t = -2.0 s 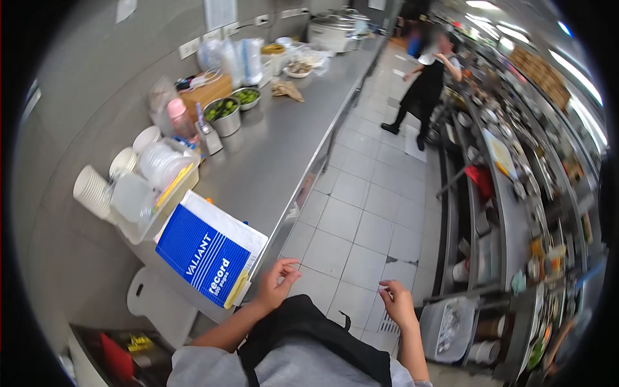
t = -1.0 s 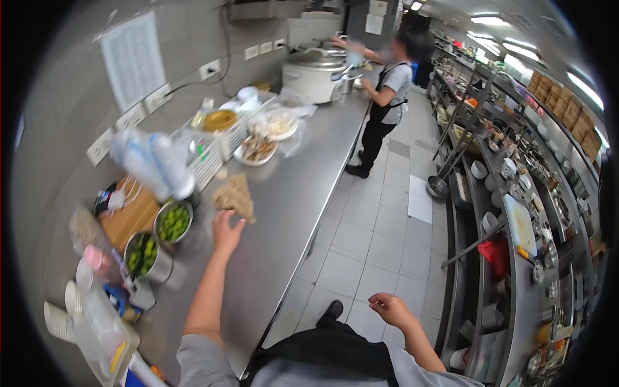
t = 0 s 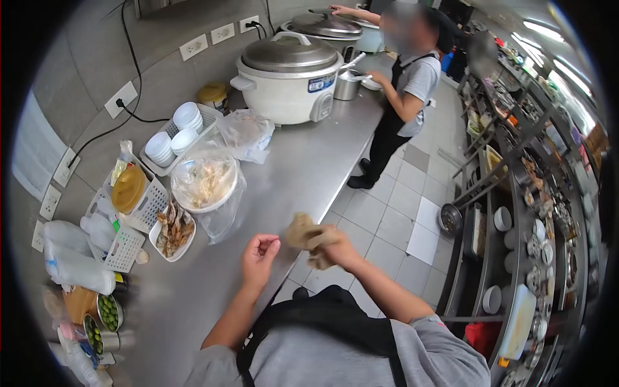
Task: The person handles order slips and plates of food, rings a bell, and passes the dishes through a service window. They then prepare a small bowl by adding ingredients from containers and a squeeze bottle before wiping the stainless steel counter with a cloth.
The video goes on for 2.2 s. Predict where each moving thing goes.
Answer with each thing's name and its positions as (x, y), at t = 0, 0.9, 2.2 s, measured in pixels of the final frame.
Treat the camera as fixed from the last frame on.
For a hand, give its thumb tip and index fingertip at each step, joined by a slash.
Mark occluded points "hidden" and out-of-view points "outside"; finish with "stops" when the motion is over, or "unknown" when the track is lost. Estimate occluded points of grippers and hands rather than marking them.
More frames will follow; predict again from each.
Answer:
tan cloth: (311, 239) (346, 133) (337, 135)
left hand: (278, 245)/(276, 241) (287, 190)/(287, 192) (277, 223)/(274, 224)
right hand: (314, 247)/(306, 234) (355, 123)/(355, 117) (335, 131)/(334, 123)

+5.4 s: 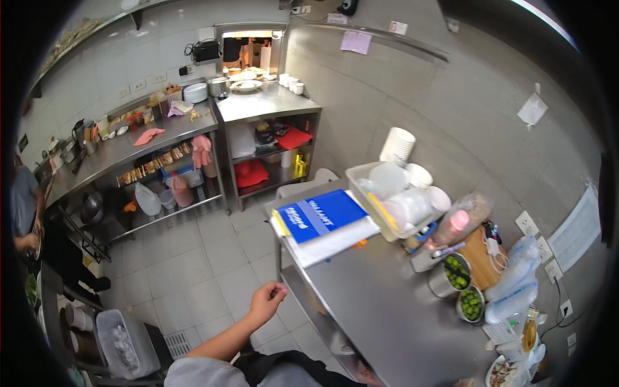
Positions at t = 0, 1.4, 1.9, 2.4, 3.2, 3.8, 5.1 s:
tan cloth: hidden (230, 108) (244, 117) stops
pink order slip: (363, 44) (363, 44) (363, 44) (337, 40) (322, 38) stops

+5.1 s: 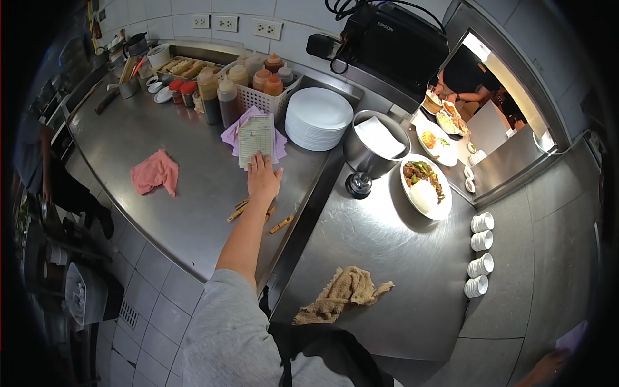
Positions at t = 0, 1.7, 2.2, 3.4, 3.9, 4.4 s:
tan cloth: (342, 295) (342, 295) (342, 295) (342, 295) (352, 288) (350, 269)
bunch of wooden clothespins: (263, 216) (263, 216) (263, 216) (228, 250) (246, 243) (246, 243)

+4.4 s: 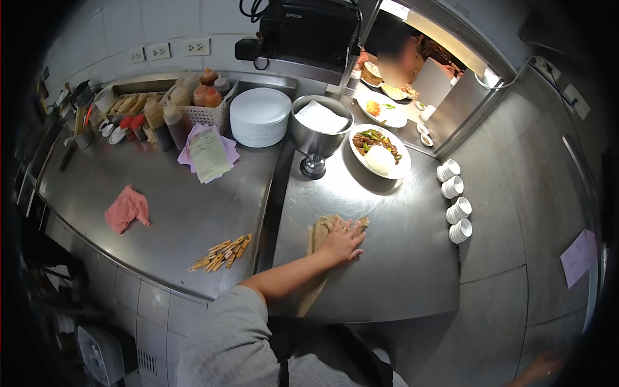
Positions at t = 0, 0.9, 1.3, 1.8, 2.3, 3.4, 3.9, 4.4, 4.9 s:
tan cloth: (327, 247) (331, 233) (332, 231) (343, 230) (342, 227) (332, 230) (383, 300) (415, 298) (397, 292)
pink order slip with folded corner: (578, 258) (578, 258) (578, 258) (576, 224) (562, 171) stops
pink order slip: hidden hidden hidden (585, 289) (585, 289) (575, 205) stops
left hand: (361, 251)/(363, 233) (360, 255)/(365, 237) (361, 255)/(364, 236) (370, 254)/(378, 235) (367, 253)/(373, 235) (362, 251)/(366, 232) (392, 313)/(397, 309) (411, 262)/(408, 255) (290, 281)/(286, 271)

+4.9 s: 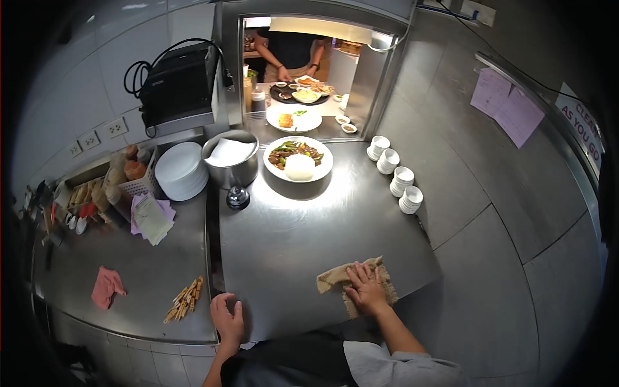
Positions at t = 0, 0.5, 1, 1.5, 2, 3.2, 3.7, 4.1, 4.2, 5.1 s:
pale green order slip with pink copies: (152, 219) (152, 219) (152, 219) (152, 219) (152, 219) (152, 219) (152, 217) (151, 215) (150, 214) (138, 203)
left hand: (238, 306)/(231, 298) (250, 303)/(243, 292) (252, 302)/(245, 291) (253, 300)/(248, 289) (253, 304)/(248, 292) (178, 233)/(165, 223) (155, 235)/(146, 230) (152, 228)/(147, 225) (150, 228)/(145, 225) (133, 228)/(130, 208)

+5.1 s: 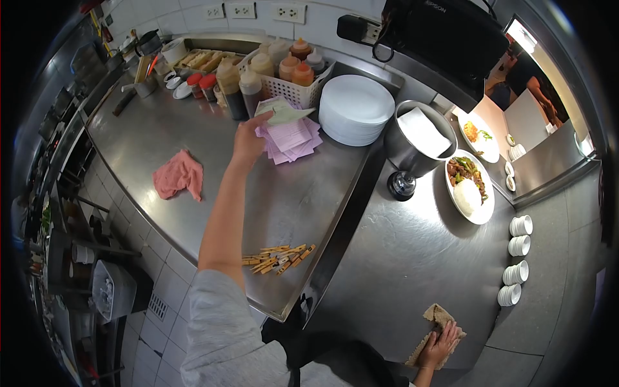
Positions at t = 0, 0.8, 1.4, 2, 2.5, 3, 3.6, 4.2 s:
tan cloth: (436, 335) (436, 334) (436, 335) (435, 335) (440, 334) (445, 341) (359, 321) (454, 326)
pale green order slip with pink copies: (284, 113) (289, 111) (290, 110) (289, 106) (298, 119) (290, 130) stops
chrome service bell: (401, 185) (401, 185) (401, 185) (401, 185) (401, 185) (401, 185) (404, 186) (452, 272)
left hand: (259, 139)/(270, 114) (272, 116)/(268, 110) (272, 115)/(269, 109) (271, 111)/(268, 102) (270, 125)/(282, 113) (282, 156)/(286, 133) (405, 197)/(410, 175) (449, 280)/(457, 268)

